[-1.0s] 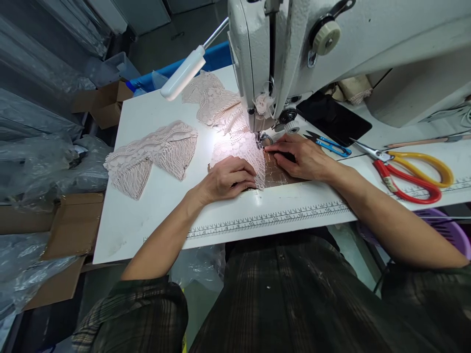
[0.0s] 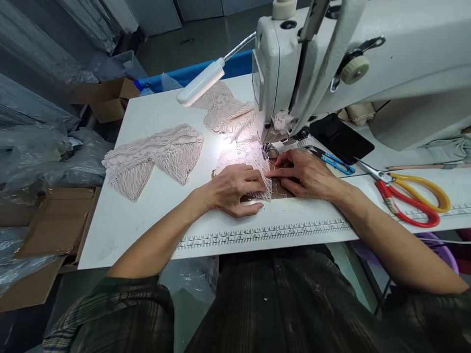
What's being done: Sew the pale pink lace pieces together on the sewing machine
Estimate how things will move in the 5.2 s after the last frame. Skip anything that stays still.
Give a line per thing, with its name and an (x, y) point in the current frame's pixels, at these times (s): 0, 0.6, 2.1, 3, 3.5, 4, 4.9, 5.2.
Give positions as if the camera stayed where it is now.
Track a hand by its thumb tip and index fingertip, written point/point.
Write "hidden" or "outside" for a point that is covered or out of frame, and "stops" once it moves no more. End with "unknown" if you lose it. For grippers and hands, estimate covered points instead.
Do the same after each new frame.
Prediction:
pale pink lace piece: (243, 157) (243, 156) (242, 153) (244, 144) (243, 142) (244, 138) (243, 137) (242, 134)
left hand: (262, 204)/(265, 195) (260, 199)/(264, 186) (261, 196)/(264, 184) (260, 186)/(266, 175) (261, 182)/(266, 169) (262, 183)/(260, 166) (262, 180)/(263, 160) (260, 176)/(264, 158)
right hand: (279, 179)/(266, 176) (275, 174)/(265, 166) (281, 174)/(265, 172) (276, 172)/(264, 162) (277, 174)/(265, 166) (274, 172)/(265, 162) (280, 161)/(273, 153) (287, 158)/(281, 156)

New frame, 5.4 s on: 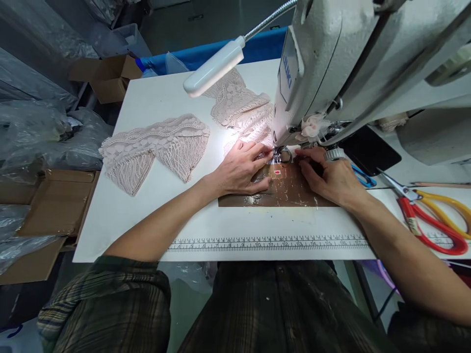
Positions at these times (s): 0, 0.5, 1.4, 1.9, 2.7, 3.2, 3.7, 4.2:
pale pink lace piece: (253, 131) (252, 130) (250, 139) (243, 137) stops
pale pink lace piece: (155, 143) (155, 143) (155, 143) (155, 143) (163, 147) (163, 147) (163, 148) (66, 120)
pale pink lace piece: (237, 102) (237, 102) (237, 102) (237, 82) (232, 89) stops
left hand: (269, 179)/(275, 159) (268, 178)/(274, 156) (263, 147)/(260, 122) (260, 104)/(260, 96) (183, 136)/(180, 138) (189, 135)/(183, 144) (182, 138)/(182, 145) outside/(51, 107)
right hand: (302, 165)/(294, 163) (303, 166)/(294, 162) (296, 167)/(291, 155) (295, 169)/(288, 163) (296, 172)/(290, 159) (295, 170)/(290, 160) (225, 175)/(212, 163) (199, 154)/(194, 142)

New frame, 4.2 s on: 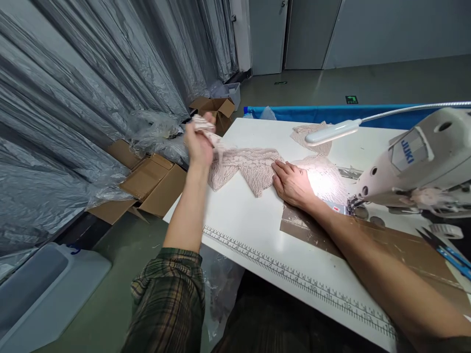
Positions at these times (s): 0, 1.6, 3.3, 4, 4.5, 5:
pale pink lace piece: (207, 131) (340, 285) (355, 236) (318, 233) stops
left hand: (192, 117)/(212, 125) (355, 314)/(367, 277) (315, 228)/(317, 219) (327, 225)/(315, 202) (319, 225)/(307, 198) (323, 233)/(307, 196)
right hand: (274, 177)/(271, 167) (378, 297)/(354, 296) unknown

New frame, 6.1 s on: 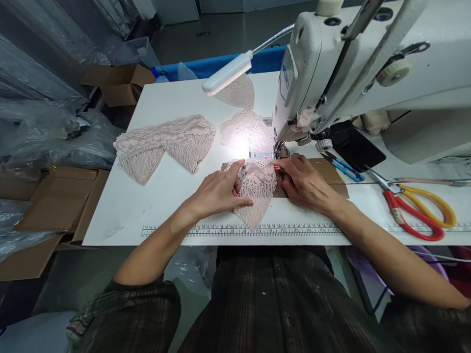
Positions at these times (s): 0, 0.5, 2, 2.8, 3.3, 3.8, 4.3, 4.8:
left hand: (255, 204)/(246, 163) (249, 193)/(246, 167) (251, 193)/(243, 164) (253, 193)/(243, 163) (255, 194)/(243, 162) (253, 193)/(243, 164) (256, 172)/(253, 163) (266, 188)/(268, 175)
right hand: (285, 179)/(271, 169) (280, 180)/(266, 166) (280, 180)/(266, 167) (286, 179)/(268, 174) (285, 182)/(268, 178) (286, 188)/(268, 188) stops

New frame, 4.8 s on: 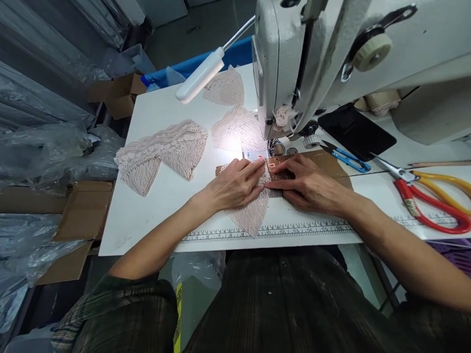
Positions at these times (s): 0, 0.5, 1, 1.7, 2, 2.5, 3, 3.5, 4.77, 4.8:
pale pink lace piece: (251, 198) (256, 187) (257, 186) (257, 185) (257, 184) (258, 177) (256, 170) (252, 165) (250, 160) (250, 161)
left hand: (262, 188)/(265, 174) (267, 174)/(269, 160) (264, 174)/(269, 161) (265, 173)/(270, 160) (268, 174)/(269, 167) (269, 172)/(269, 157) (267, 163)/(268, 150) (232, 144)/(245, 128) (261, 183)/(263, 184) (262, 184)/(263, 185)
right hand: (281, 190)/(263, 189) (283, 178)/(269, 175) (282, 179)/(268, 174) (282, 179)/(270, 173) (283, 179)/(271, 173) (281, 172)/(271, 164) (280, 173)/(270, 163) (285, 173)/(270, 164) (280, 188)/(267, 188) (280, 189)/(267, 189)

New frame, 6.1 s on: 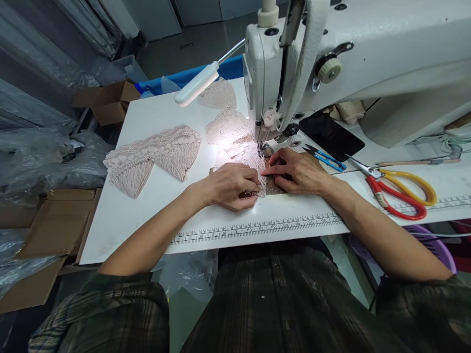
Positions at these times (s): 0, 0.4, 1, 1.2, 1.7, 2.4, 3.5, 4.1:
pale pink lace piece: (243, 160) (242, 160) (240, 157) (240, 154) (241, 155) (240, 152) (239, 148) (239, 145)
left hand: (255, 196)/(258, 197) (256, 197)/(256, 194) (258, 189)/(259, 179) (257, 187)/(260, 178) (258, 191)/(260, 181) (260, 190)/(260, 180) (260, 183)/(256, 166) (262, 183)/(256, 164)
right hand: (275, 176)/(261, 176) (274, 174)/(262, 172) (271, 174)/(260, 169) (270, 172)/(259, 166) (278, 166)/(266, 159) (274, 173)/(262, 172) (270, 170)/(260, 164) (270, 170)/(262, 165)

